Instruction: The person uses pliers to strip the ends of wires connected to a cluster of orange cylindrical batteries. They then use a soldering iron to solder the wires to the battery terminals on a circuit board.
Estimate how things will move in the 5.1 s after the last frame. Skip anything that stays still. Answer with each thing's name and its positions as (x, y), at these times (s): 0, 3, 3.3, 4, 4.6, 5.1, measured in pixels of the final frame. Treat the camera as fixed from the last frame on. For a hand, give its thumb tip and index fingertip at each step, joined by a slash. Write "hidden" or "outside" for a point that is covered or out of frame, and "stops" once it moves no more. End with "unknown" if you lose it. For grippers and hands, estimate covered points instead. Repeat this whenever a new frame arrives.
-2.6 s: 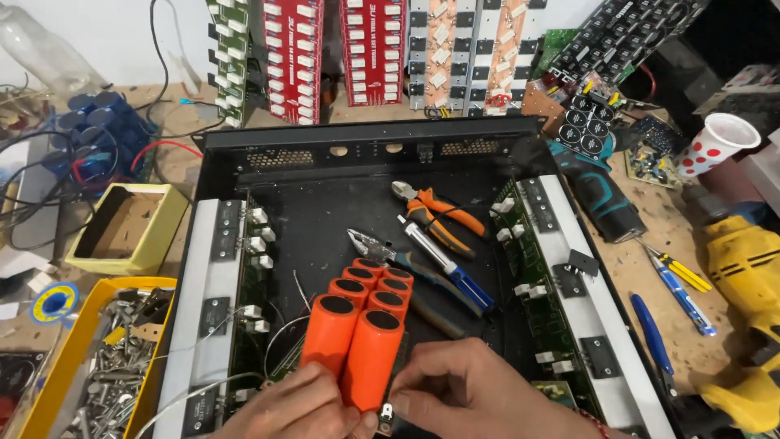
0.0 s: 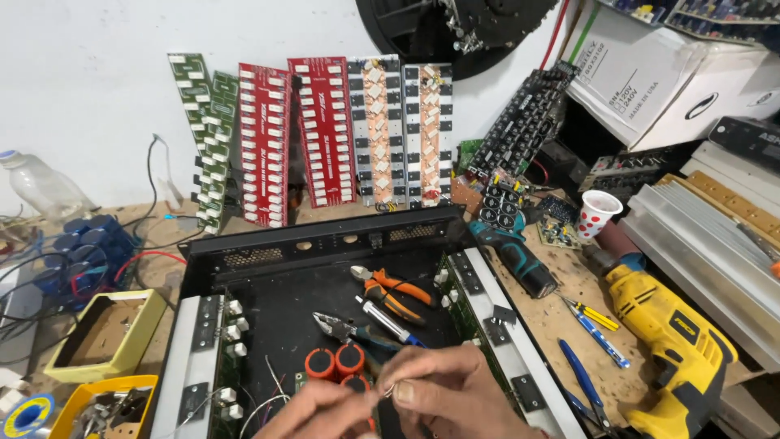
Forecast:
circuit board with orange cylindrical capacitors: (339, 376) (339, 376) (339, 376) (339, 376) (323, 429) (342, 361)
combination pliers with worn teal handles: (362, 337) hidden hidden (412, 364) (428, 322) (432, 323)
small metal terminal clip: (388, 390) (309, 367) (319, 362) hidden hidden hidden
left hand: (377, 429)/(394, 404) (279, 368)/(279, 302) (288, 369)/(300, 320) (270, 360)/(290, 351) (389, 396)/(334, 329) (309, 340)/(305, 329)

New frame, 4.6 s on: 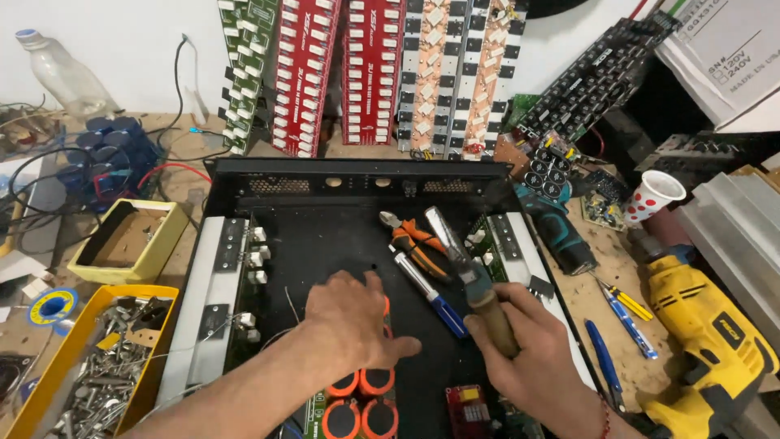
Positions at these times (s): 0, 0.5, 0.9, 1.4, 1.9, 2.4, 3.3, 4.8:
circuit board with orange cylindrical capacitors: (361, 370) (409, 310) (390, 295) (374, 312) (379, 337) (369, 311) stops
combination pliers with worn teal handles: (473, 280) (486, 283) (488, 272) (487, 269) (501, 265) (542, 264) (534, 253) (468, 308)
small metal terminal clip: hidden hidden hidden (412, 308) (412, 308) hidden hidden (425, 339)
left hand: (427, 348)/(372, 271) (355, 279)/(350, 266) (320, 308)/(331, 273) (334, 257)/(329, 246) (395, 288)/(355, 294) (394, 302)/(405, 302) (481, 331)/(482, 305) (419, 320)/(394, 347)
right hand: (470, 329)/(473, 302) (484, 323)/(498, 322) (480, 315)/(480, 322) (480, 310)/(492, 327) (497, 307)/(511, 321) (531, 305)/(525, 308) (513, 308)/(501, 295) (482, 340)/(484, 289)

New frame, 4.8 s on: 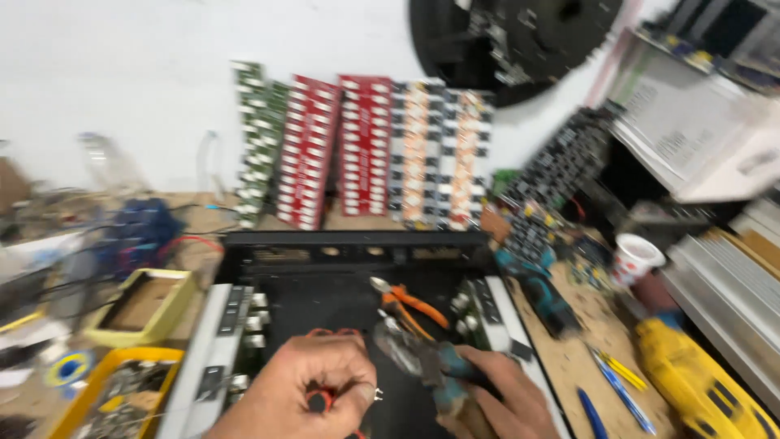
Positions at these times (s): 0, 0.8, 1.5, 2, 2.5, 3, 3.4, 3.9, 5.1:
combination pliers with worn teal handles: (436, 370) (439, 385) (440, 379) (438, 383) (442, 380) (437, 379) (430, 378) (440, 376) (442, 380)
small metal terminal clip: (378, 394) (332, 398) (332, 392) (331, 395) (337, 385) (355, 364) (354, 363) (354, 367) (348, 371)
left hand: (374, 377)/(350, 401) (312, 397)/(293, 423) (309, 394)/(294, 415) (311, 392)/(304, 414) (322, 388)/(324, 406) (353, 354)/(340, 378) (350, 354)/(346, 372) (348, 359)/(350, 378) (340, 360)/(335, 383)
right hand: (449, 402)/(451, 351) (462, 394)/(450, 348) (464, 384)/(458, 344) (458, 394)/(459, 352) (474, 388)/(472, 369) unknown

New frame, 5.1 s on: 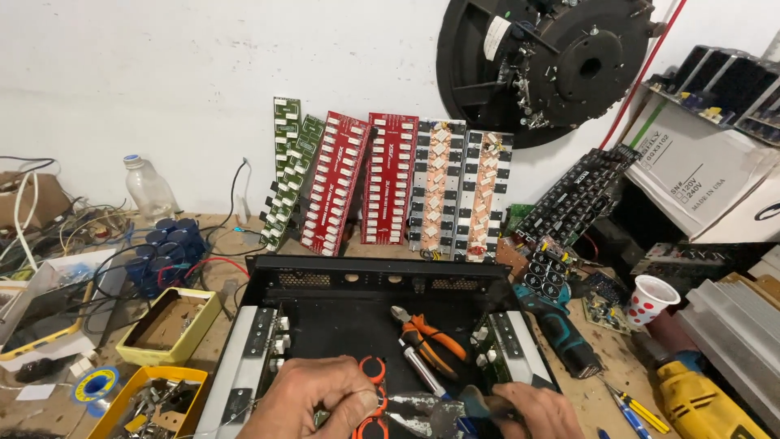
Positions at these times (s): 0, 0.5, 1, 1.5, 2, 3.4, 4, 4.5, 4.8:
circuit board with orange cylindrical capacitors: (369, 402) (369, 402) (369, 402) (369, 402) (369, 402) outside outside outside outside
combination pliers with worn teal handles: (461, 416) (455, 418) (448, 428) (435, 423) (432, 430) (418, 421) stops
small metal terminal clip: (383, 400) (380, 407) (382, 403) (388, 409) (394, 415) hidden hidden hidden hidden
left hand: (375, 389)/(369, 412) (377, 389)/(368, 412) (379, 386)/(377, 407) (364, 371)/(361, 392) (386, 401)/(371, 430) outside/(397, 437) outside outside outside
right hand: (507, 421)/(495, 392) (491, 418)/(485, 411) (464, 435)/(481, 423) outside/(471, 436) outside (436, 435)/outside outside outside outside

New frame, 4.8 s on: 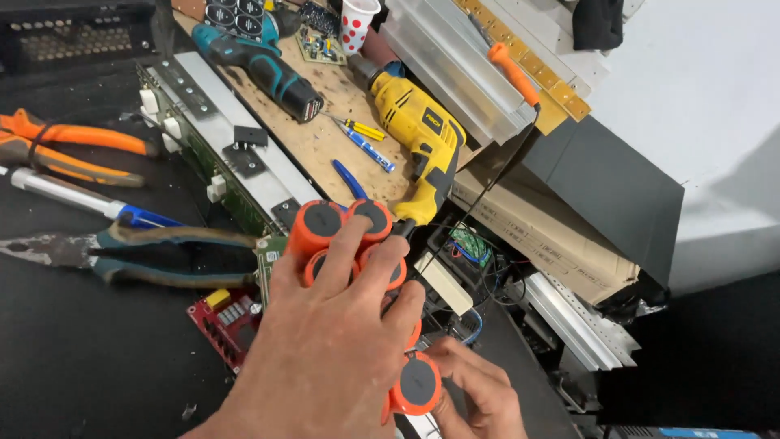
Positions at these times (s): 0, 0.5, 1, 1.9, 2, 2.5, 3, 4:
left hand: (391, 362)/(399, 299) (389, 318)/(391, 297) (411, 387)/(391, 309) (400, 355)/(398, 313) (395, 343)/(393, 316) (381, 390)/(399, 311) (375, 397)/(398, 308) (390, 395)/(401, 312)
right hand: (417, 378)/(409, 377) (407, 380)/(404, 388) (404, 376)/(406, 375) (409, 371)/(409, 366) (410, 367)/(406, 369) (426, 375)/(407, 368) (419, 381)/(422, 382) (424, 382)/(424, 383)

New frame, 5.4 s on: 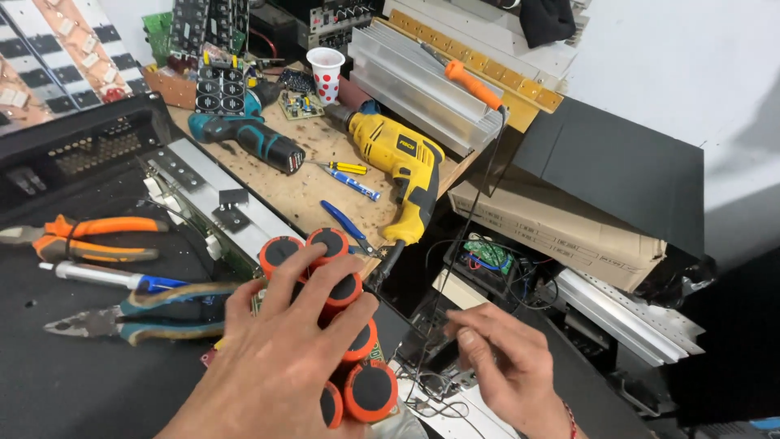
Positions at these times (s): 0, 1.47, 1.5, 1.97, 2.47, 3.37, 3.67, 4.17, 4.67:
circuit board with orange cylindrical capacitors: (319, 329) hidden hidden hidden (385, 308) (306, 279) stops
combination pliers with worn teal handles: (136, 317) (136, 317) (136, 317) (136, 317) (136, 317) (136, 317) (136, 317) (136, 317) (160, 311)
small metal terminal clip: hidden hidden hidden hidden hidden (247, 232) (238, 202) (73, 218) outside
left hand: (383, 427)/(367, 310) outside outside (196, 409)/(173, 428) (203, 420)/(187, 430) (231, 236)/(256, 240) (241, 208)/(251, 230) (78, 232)/(92, 258) outside/(8, 337)

